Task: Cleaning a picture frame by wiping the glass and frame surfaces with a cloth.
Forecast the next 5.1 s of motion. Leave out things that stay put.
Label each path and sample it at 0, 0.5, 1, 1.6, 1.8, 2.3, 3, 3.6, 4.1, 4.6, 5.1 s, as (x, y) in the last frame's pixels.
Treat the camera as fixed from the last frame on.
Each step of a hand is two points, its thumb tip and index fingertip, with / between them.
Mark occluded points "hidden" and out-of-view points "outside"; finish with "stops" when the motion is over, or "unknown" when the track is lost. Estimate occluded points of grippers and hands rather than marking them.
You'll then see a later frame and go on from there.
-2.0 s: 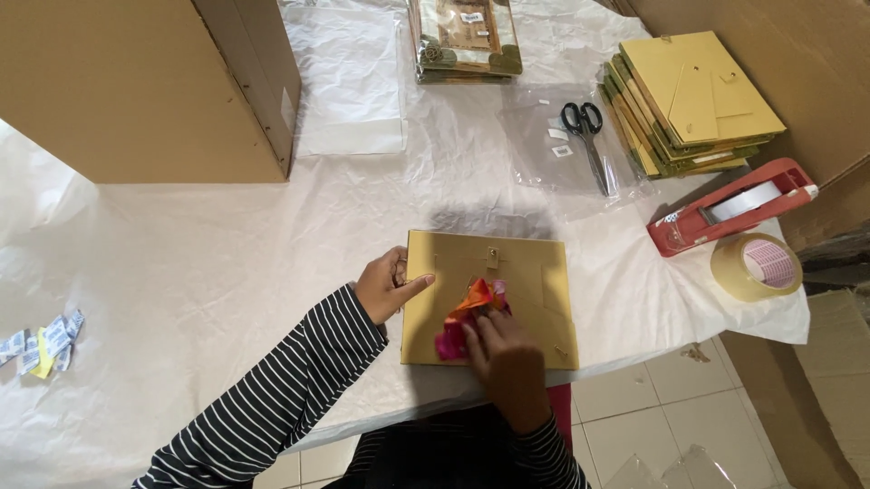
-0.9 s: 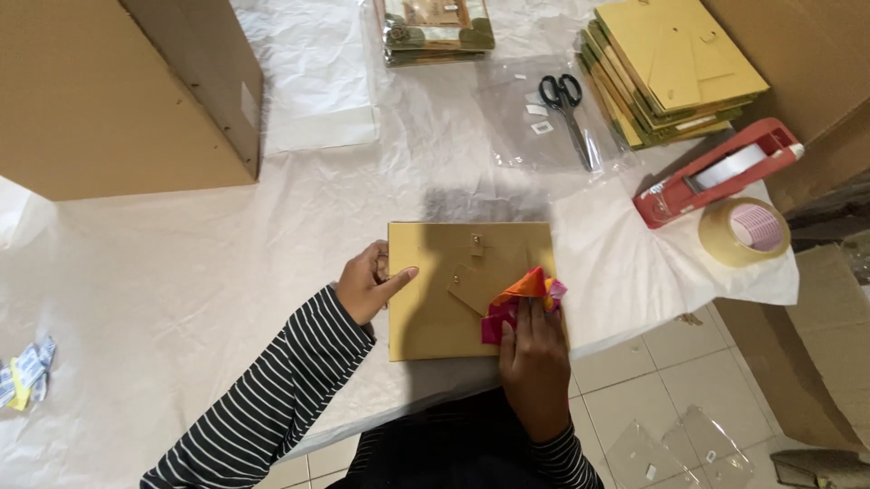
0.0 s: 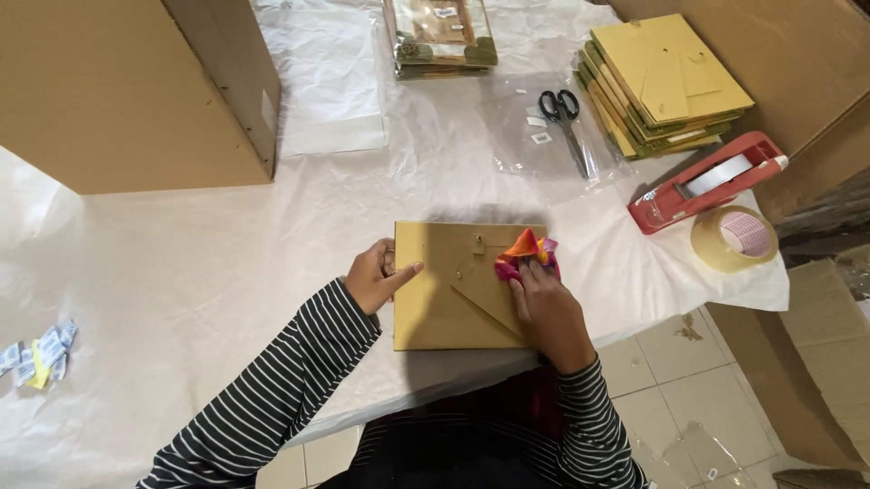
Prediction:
pink and orange cloth: (526, 258) (450, 258) (428, 267) (462, 302) (470, 296) (427, 296) (421, 276) (416, 308) (488, 283) (507, 270) (483, 300)
left hand: (415, 267)/(402, 254) (406, 255)/(403, 253) (391, 242)/(404, 256) (417, 263)/(406, 255) (410, 262)/(411, 254) (393, 263)/(409, 248) (411, 266)/(411, 253) (407, 254)/(408, 255) (417, 267)/(410, 255) (414, 271)/(406, 256) (424, 275)/(406, 253)
right hand: (512, 282)/(517, 263) (434, 286)/(438, 272) (384, 317)/(406, 269) (430, 359)/(451, 304) (434, 349)/(464, 295) (395, 358)/(410, 294) (367, 324)/(405, 273) (397, 351)/(401, 311) (451, 326)/(490, 277) (458, 304)/(506, 260) (450, 352)/(485, 295)

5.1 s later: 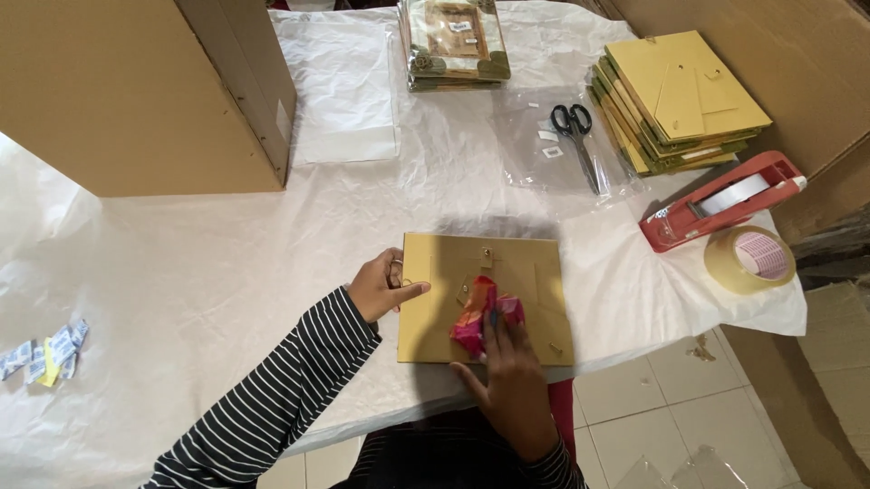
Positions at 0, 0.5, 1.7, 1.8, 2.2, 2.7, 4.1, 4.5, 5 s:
pink and orange cloth: (487, 315) (429, 277) (488, 279) (496, 267) (519, 282) (529, 257) (539, 327) (478, 324) (427, 277)
left hand: (428, 287)/(411, 264) (409, 266)/(413, 265) (424, 290)/(408, 267) (425, 291)/(407, 267) (421, 288)/(405, 266) (420, 288)/(403, 266) (429, 289)/(411, 263) (429, 289)/(412, 264) (405, 258)/(408, 264)
right hand: (451, 367)/(489, 310) (383, 335)/(425, 266) (442, 318)/(499, 271) (453, 301)/(506, 261) (469, 309)/(531, 282) (490, 275)/(535, 253) (508, 363)/(544, 324) (445, 381)/(472, 316) (391, 334)/(419, 275)

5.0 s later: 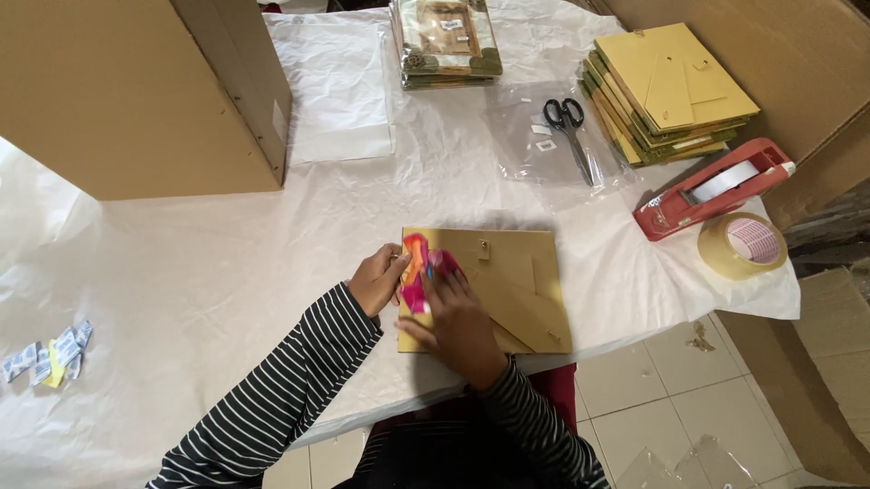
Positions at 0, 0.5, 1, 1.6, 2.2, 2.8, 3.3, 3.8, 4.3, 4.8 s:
pink and orange cloth: (426, 270) (419, 286) (491, 290) (520, 283) (488, 313) (430, 286) (424, 317) (421, 315) (419, 284) (416, 291)
left hand: (403, 254)/(407, 260) (411, 257)/(408, 265) (425, 278)/(408, 260) (426, 280)/(408, 261) (428, 280)/(409, 259) (422, 282)/(409, 260) (424, 281)/(412, 260) (422, 279)/(412, 261) (411, 281)/(408, 260) (411, 273)/(411, 265)
right hand: (392, 327)/(417, 269) (384, 349)/(410, 288) (468, 329)/(504, 283) (484, 315)/(531, 278) (456, 363)/(499, 305) (395, 347)/(434, 280) (429, 361)/(427, 322) (411, 363)/(428, 315) (397, 336)/(424, 284) (390, 358)/(417, 290)

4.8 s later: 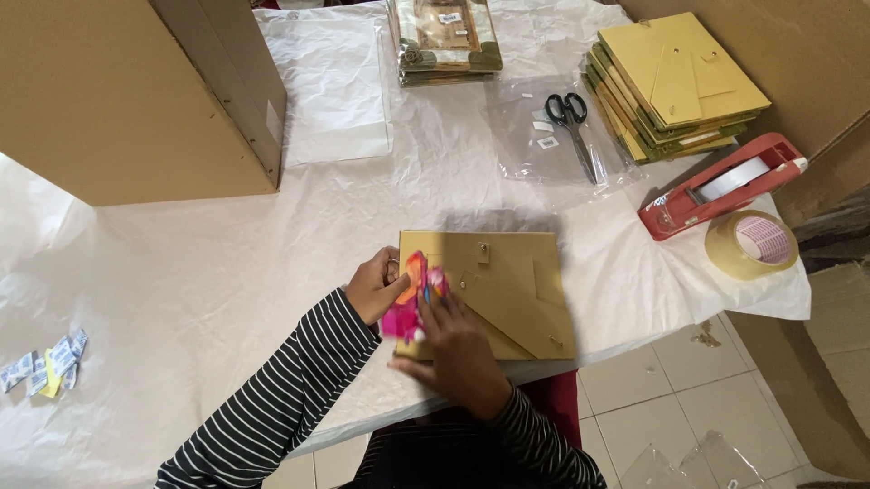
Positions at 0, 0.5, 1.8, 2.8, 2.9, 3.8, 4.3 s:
green and cream picture frame with yellow back: (483, 295) (483, 295) (483, 295) (520, 299) (520, 300) (461, 226) (463, 228)
pink and orange cloth: (413, 295) (412, 325) (410, 313) (505, 349) (497, 349) (448, 196) (486, 197)
left hand: (409, 275)/(410, 266) (417, 271)/(410, 265) (411, 265)/(410, 264) (422, 312)/(413, 256) (438, 332)/(430, 275) (400, 268)/(395, 233) (402, 272)/(393, 234)
right hand: (387, 365)/(414, 294) (396, 385)/(419, 325) (402, 362)/(418, 316) (520, 359)/(512, 336) (534, 391)/(499, 337) (409, 259)/(447, 188) (434, 248)/(485, 185)

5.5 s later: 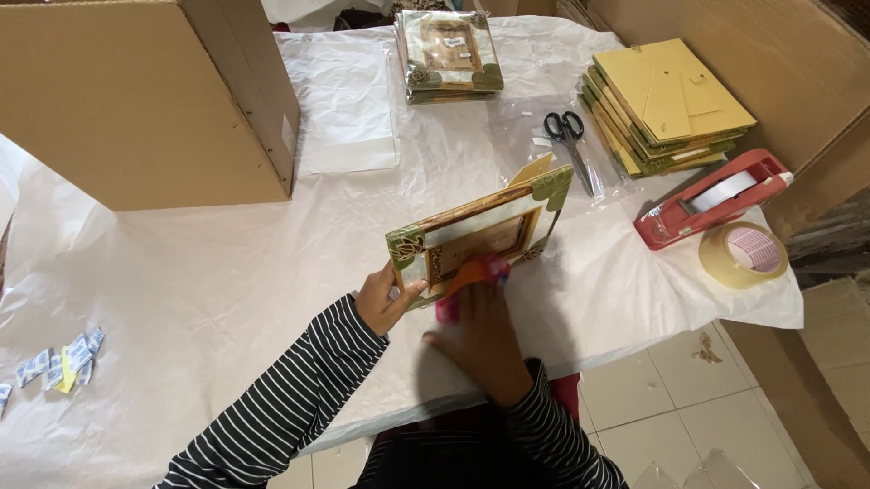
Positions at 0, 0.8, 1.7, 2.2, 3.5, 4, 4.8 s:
pink and orange cloth: (472, 283) (460, 281) (503, 252) (512, 237) (485, 266) (468, 300) (451, 261)
right hand: (415, 338)/(456, 281) (440, 302)/(456, 271) (474, 290)/(499, 245) (475, 278)/(505, 229) (447, 298)/(473, 253) (481, 305)/(493, 281) (446, 279)/(442, 260)

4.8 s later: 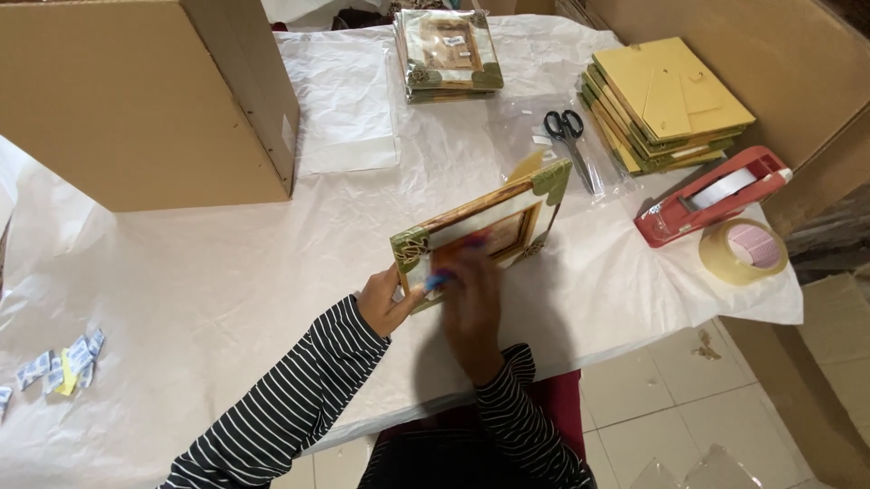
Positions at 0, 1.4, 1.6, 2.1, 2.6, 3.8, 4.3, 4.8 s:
pink and orange cloth: (457, 261) (487, 244) (458, 258) (492, 253) (517, 230) (497, 240) (496, 239) (544, 218)
left hand: (421, 289)/(418, 251) (426, 289)/(421, 248) (422, 285)/(419, 246) (424, 286)/(420, 249) (426, 289)/(420, 250) (425, 287)/(415, 243) (425, 286)/(418, 251) (430, 294)/(425, 271)
right hand: (451, 278)/(447, 259) (430, 293)/(477, 234) (391, 329)/(431, 260) (424, 304)/(473, 252) (451, 267)/(517, 206) (430, 287)/(484, 228) (468, 269)/(481, 239) (544, 218)/(554, 223)

